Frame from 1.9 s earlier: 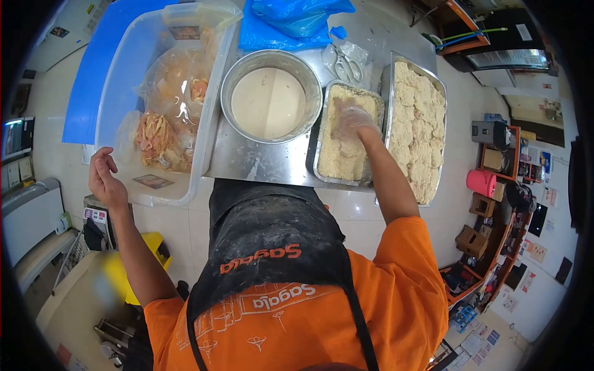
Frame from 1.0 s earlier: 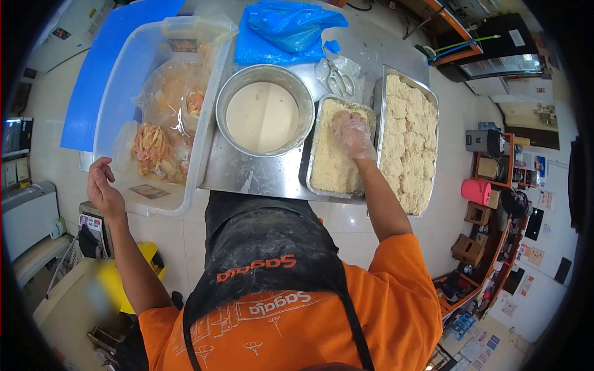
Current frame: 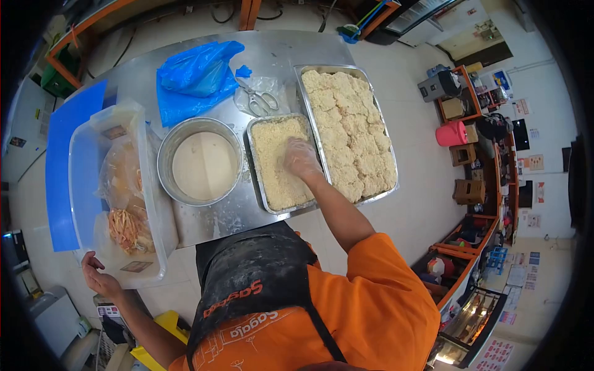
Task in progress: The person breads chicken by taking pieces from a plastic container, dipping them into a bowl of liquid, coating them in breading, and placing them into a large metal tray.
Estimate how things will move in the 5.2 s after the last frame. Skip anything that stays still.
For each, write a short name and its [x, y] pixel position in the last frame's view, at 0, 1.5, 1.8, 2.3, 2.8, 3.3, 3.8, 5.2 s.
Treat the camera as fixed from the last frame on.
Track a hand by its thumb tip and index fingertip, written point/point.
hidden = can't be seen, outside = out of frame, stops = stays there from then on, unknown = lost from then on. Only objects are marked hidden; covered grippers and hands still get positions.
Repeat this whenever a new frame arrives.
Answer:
chicken fillet: [293, 156] [365, 84] [360, 84] [357, 84] hidden hidden hidden hidden
left hand: [85, 265]/[91, 251] [92, 252]/[99, 247] [103, 256]/[108, 254] [103, 257]/[107, 254] [90, 257]/[96, 252] [97, 267]/[96, 260] [97, 276]/[94, 267] [99, 275]/[96, 267]
right hand: [288, 154]/[291, 149] [370, 75]/[369, 68] [368, 90]/[362, 82] [365, 88]/[362, 82] [306, 121]/[308, 115] [143, 173]/[148, 168] [147, 189]/[145, 185] [143, 194]/[147, 188]

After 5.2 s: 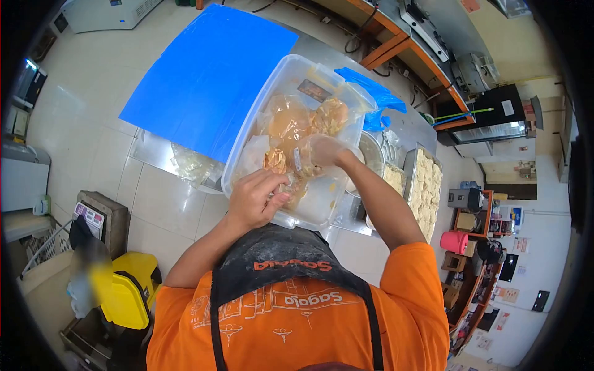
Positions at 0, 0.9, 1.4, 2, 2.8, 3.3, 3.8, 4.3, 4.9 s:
chicken fillet: [311, 156] [382, 148] [372, 164] [347, 161] [354, 167] [372, 166] [386, 179] [384, 202] [378, 205]
left hand: [290, 194]/[284, 183] [294, 192]/[288, 183] [290, 184]/[286, 178] [287, 172]/[282, 166] [289, 178]/[284, 174] [291, 187]/[285, 180] [283, 177]/[282, 173] [272, 169]/[272, 165] [264, 169]/[264, 168]
right hand: [312, 154]/[310, 151] [398, 144]/[390, 137] [377, 161]/[378, 158] [347, 168]/[348, 169] [360, 162]/[362, 162] [389, 165]/[390, 167] [402, 179]/[403, 180] [394, 213]/[396, 212] [381, 181]/[382, 170]

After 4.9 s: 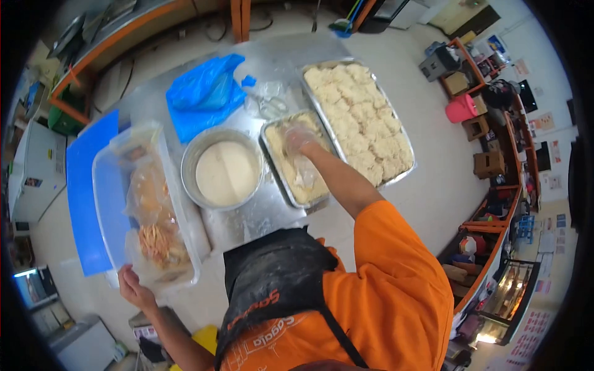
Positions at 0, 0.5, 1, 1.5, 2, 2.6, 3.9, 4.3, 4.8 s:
chicken fillet: [303, 169] [303, 169] [303, 169] [303, 169] [301, 160] [298, 149] [305, 161] [326, 147] [354, 77]
right hand: [289, 143]/[284, 130] [293, 154]/[283, 135] [304, 154]/[296, 149] [282, 152]/[277, 136] [294, 150]/[293, 147] [281, 141]/[288, 132] [306, 166]/[306, 153] [333, 141]/[338, 129] [360, 67]/[362, 64]

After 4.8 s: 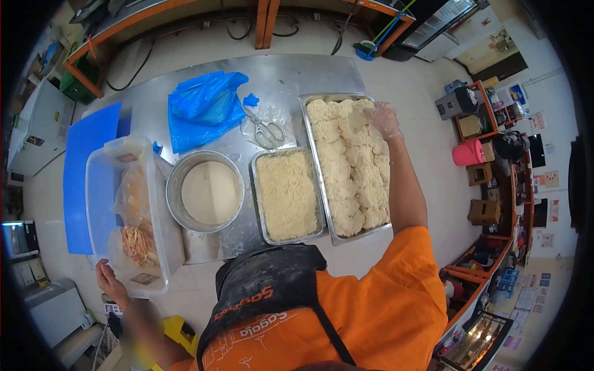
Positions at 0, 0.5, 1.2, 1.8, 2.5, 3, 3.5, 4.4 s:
chicken fillet: [358, 119] [347, 107] [352, 106] hidden hidden hidden hidden hidden
chicken fillet: hidden hidden hidden hidden [122, 214] [142, 209] [197, 200] [203, 197]
left hand: [101, 265]/[106, 260] [102, 261]/[108, 260] [99, 269]/[107, 264] [103, 275]/[102, 271] [102, 284]/[101, 274] [102, 282]/[101, 274] [102, 274]/[101, 268] [103, 273]/[108, 266]
right hand: [365, 111]/[369, 107] [359, 103]/[363, 103] [367, 128]/[366, 116] [153, 193]/[158, 189] [123, 220]/[123, 215] [136, 212]/[137, 183] [200, 198]/[201, 188] [209, 198]/[209, 193]

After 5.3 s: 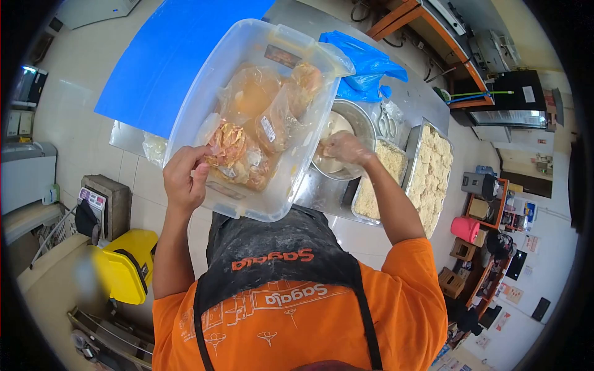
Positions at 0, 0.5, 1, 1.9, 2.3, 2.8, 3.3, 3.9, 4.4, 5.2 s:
chicken fillet: [326, 148] [333, 145] [334, 144] [358, 158] [382, 160] [418, 162] [388, 173] [388, 173] [390, 171] [392, 167]
left hand: [209, 160]/[207, 153] [207, 160]/[207, 153] [193, 154]/[205, 154] [198, 141]/[203, 146] unknown
right hand: [327, 153]/[326, 150] [335, 142]/[337, 141] [340, 143]/[347, 144] [368, 156]/[370, 159] unknown

